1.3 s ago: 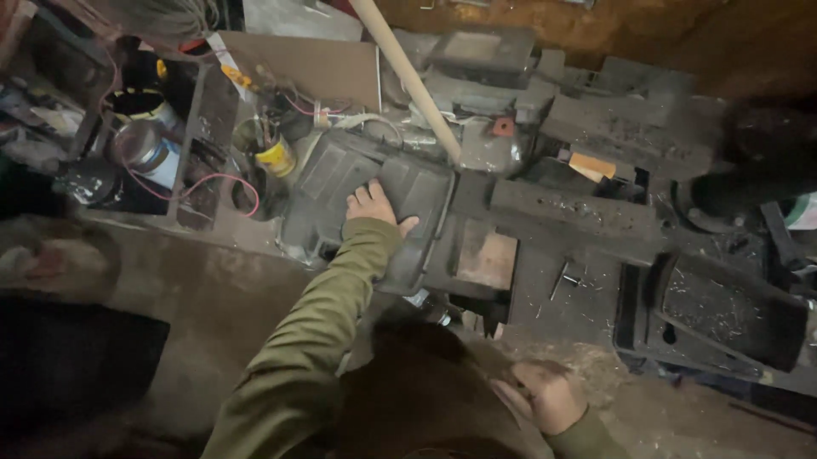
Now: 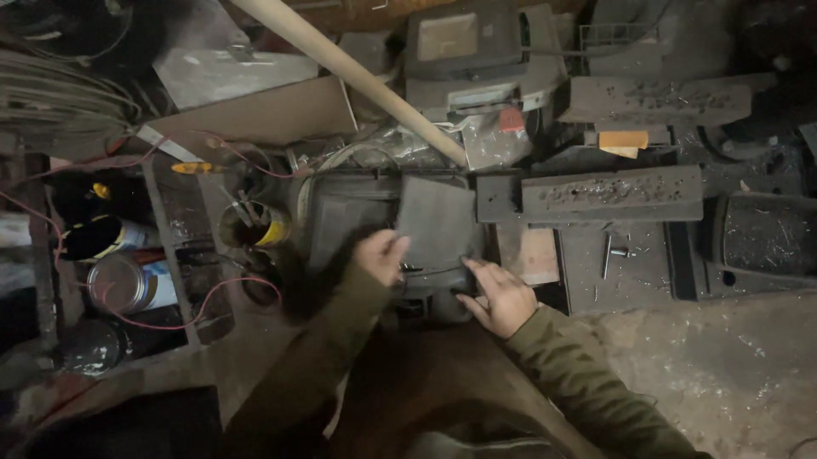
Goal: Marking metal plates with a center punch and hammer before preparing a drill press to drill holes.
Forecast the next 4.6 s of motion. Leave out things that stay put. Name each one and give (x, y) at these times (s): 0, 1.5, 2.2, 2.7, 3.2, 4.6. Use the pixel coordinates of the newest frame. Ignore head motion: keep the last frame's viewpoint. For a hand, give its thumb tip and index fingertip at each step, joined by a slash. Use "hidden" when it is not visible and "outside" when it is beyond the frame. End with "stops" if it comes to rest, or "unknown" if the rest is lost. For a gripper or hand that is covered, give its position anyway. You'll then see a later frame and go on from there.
gray toolbox compartment lid: (434, 223) (369, 217) stops
silver twist drill bit: hidden hidden (453, 233) (449, 256) (453, 255) (416, 266)
small clear plastic bag: hidden hidden hidden (420, 286) (416, 300) (397, 290)
left hand: (400, 242)/(401, 246) (391, 254)/(393, 258) (407, 266)/(403, 272) (435, 279)/(441, 279) (420, 265)/(439, 281) (415, 291)/(408, 300)
right hand: (462, 297)/(468, 258) (446, 254)/(455, 224) (450, 257)/(462, 219) (462, 247)/(454, 226) (470, 240)/(458, 220) (447, 232)/(446, 209)

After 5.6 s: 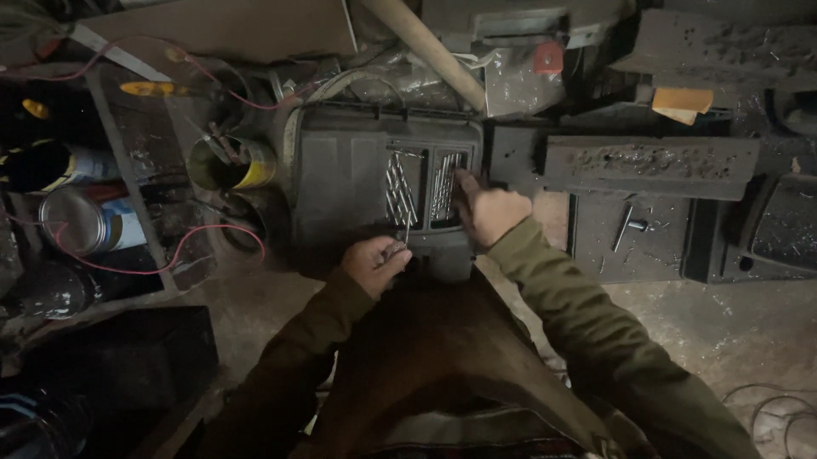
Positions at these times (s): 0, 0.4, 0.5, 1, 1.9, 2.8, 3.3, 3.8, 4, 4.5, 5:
right hand: (457, 203)/(457, 172) (459, 197)/(460, 168) (456, 195)/(455, 164) (466, 210)/(456, 196) (463, 229)/(461, 207) (439, 224)/(450, 187) (447, 198)/(444, 157) (462, 210)/(466, 202) (486, 191)/(486, 183) (447, 187)/(443, 163) (454, 186)/(452, 150)

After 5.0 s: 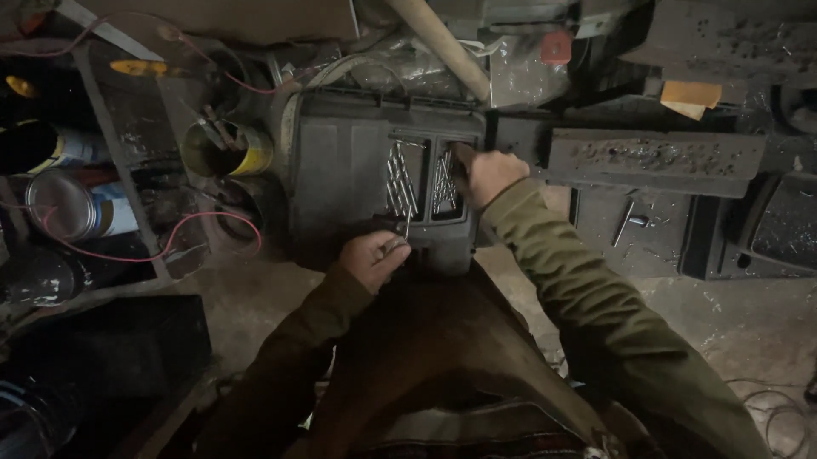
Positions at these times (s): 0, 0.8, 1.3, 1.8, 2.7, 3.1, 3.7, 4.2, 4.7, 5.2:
silver twist drill bit: (407, 224) (410, 224) (412, 222) (423, 176) hidden hidden hidden hidden hidden hidden
silver twist drill bit: hidden (449, 162) (465, 195) (471, 200) (401, 201) (401, 202) (401, 202) (409, 200) hidden hidden
silver twist drill bit: hidden hidden hidden hidden hidden (451, 166) (464, 176) (465, 179) (513, 217) (550, 230)
small clear plastic bag: (389, 246) (391, 250) (401, 250) (437, 210) (398, 228) (394, 230) (392, 234) (404, 235) (447, 187) (540, 152)
left hand: (407, 249)/(402, 256) (410, 249)/(403, 253) (412, 247)/(410, 242) (430, 206)/(423, 206) (406, 227)/(396, 229) (405, 228)/(398, 232) (405, 227)/(397, 228) (413, 223)/(405, 231) (426, 173)/(426, 147) (472, 160)/(472, 144)
right hand: (457, 179)/(455, 142) (449, 179)/(469, 171) (475, 188)/(465, 187) (481, 192)/(471, 191) (455, 169)/(458, 153) (455, 174)/(457, 152) (477, 154)/(468, 143) (481, 158)/(469, 144) (534, 198)/(526, 182) (578, 216)/(572, 199)

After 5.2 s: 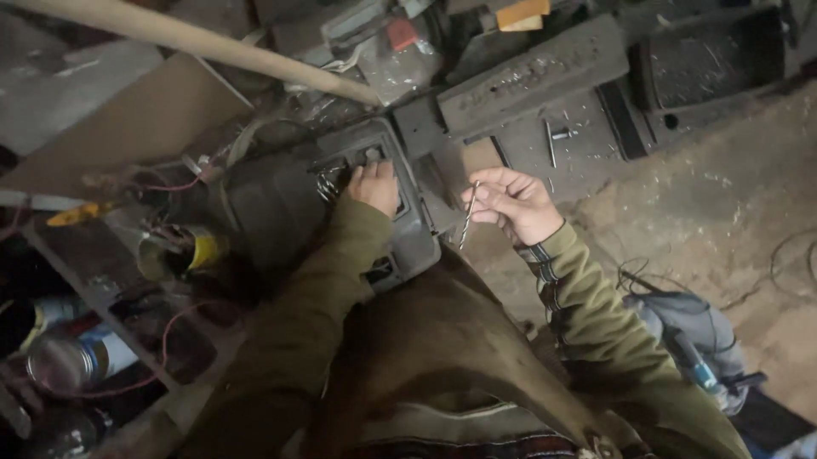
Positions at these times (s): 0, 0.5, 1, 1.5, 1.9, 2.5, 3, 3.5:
silver twist drill bit: (468, 214) (487, 215) (524, 215) outside hidden hidden hidden hidden
small clear plastic bag: (375, 163) (385, 179) (482, 236) stops
left hand: (388, 181)/(383, 168) (366, 172)/(364, 168) (481, 216)/(487, 206) outside unknown
right hand: (485, 192)/(473, 179) (505, 188)/(498, 177) (543, 189)/(535, 176) outside unknown

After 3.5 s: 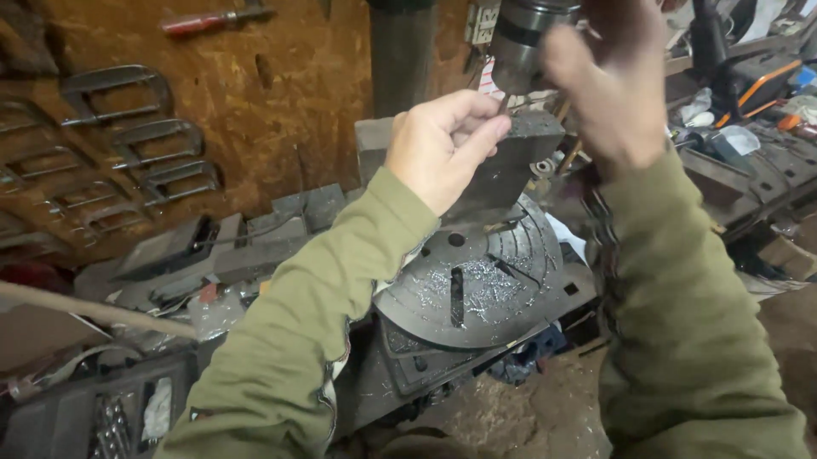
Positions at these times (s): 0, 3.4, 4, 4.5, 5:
silver twist drill bit: (499, 115) hidden hidden (552, 117) (552, 117)
steel T-handle chuck key: (373, 361) (373, 361) (362, 388) (375, 329) (466, 124)
metal drill chuck: (526, 45) hidden hidden (570, 62) (603, 41)
left hand: (503, 125)/(500, 111) (294, 271)/(304, 261) (367, 398)/(367, 394) (375, 326)/(364, 318) (504, 127)/(488, 126)

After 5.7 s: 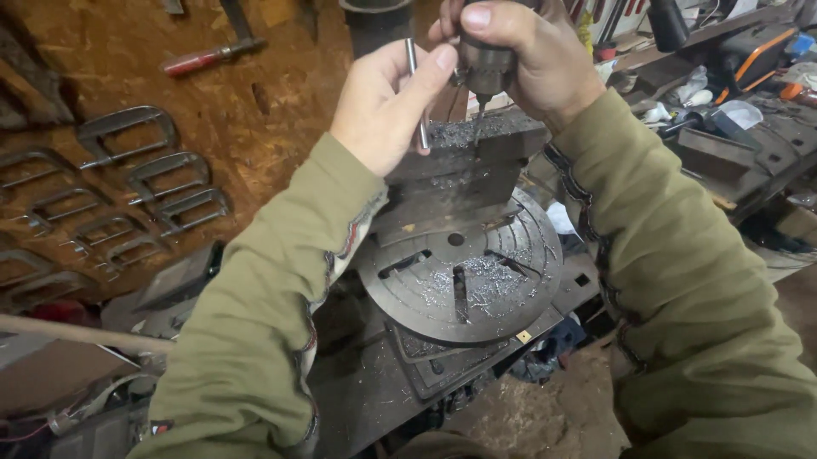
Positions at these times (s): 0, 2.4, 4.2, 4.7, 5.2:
silver twist drill bit: (479, 124) (474, 125) (467, 153) stops
steel T-handle chuck key: (424, 87) (449, 153) (449, 97) hidden hidden
metal drill chuck: (486, 61) (484, 79) hidden hidden (502, 93)
left hand: (453, 60)/(444, 87) (484, 126)/(474, 134) (445, 66)/(444, 118) unknown
right hand: (477, 16)/(459, 23) (507, 75)/(489, 62) unknown

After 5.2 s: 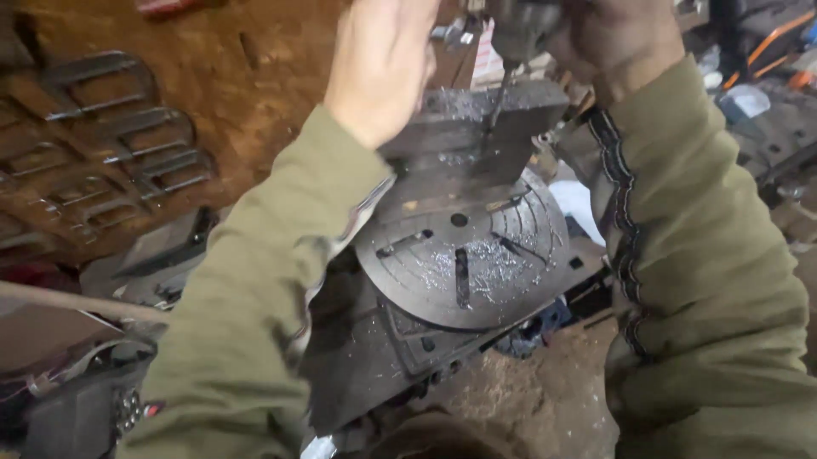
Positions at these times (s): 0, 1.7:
metal drill chuck: (521, 28) (506, 14)

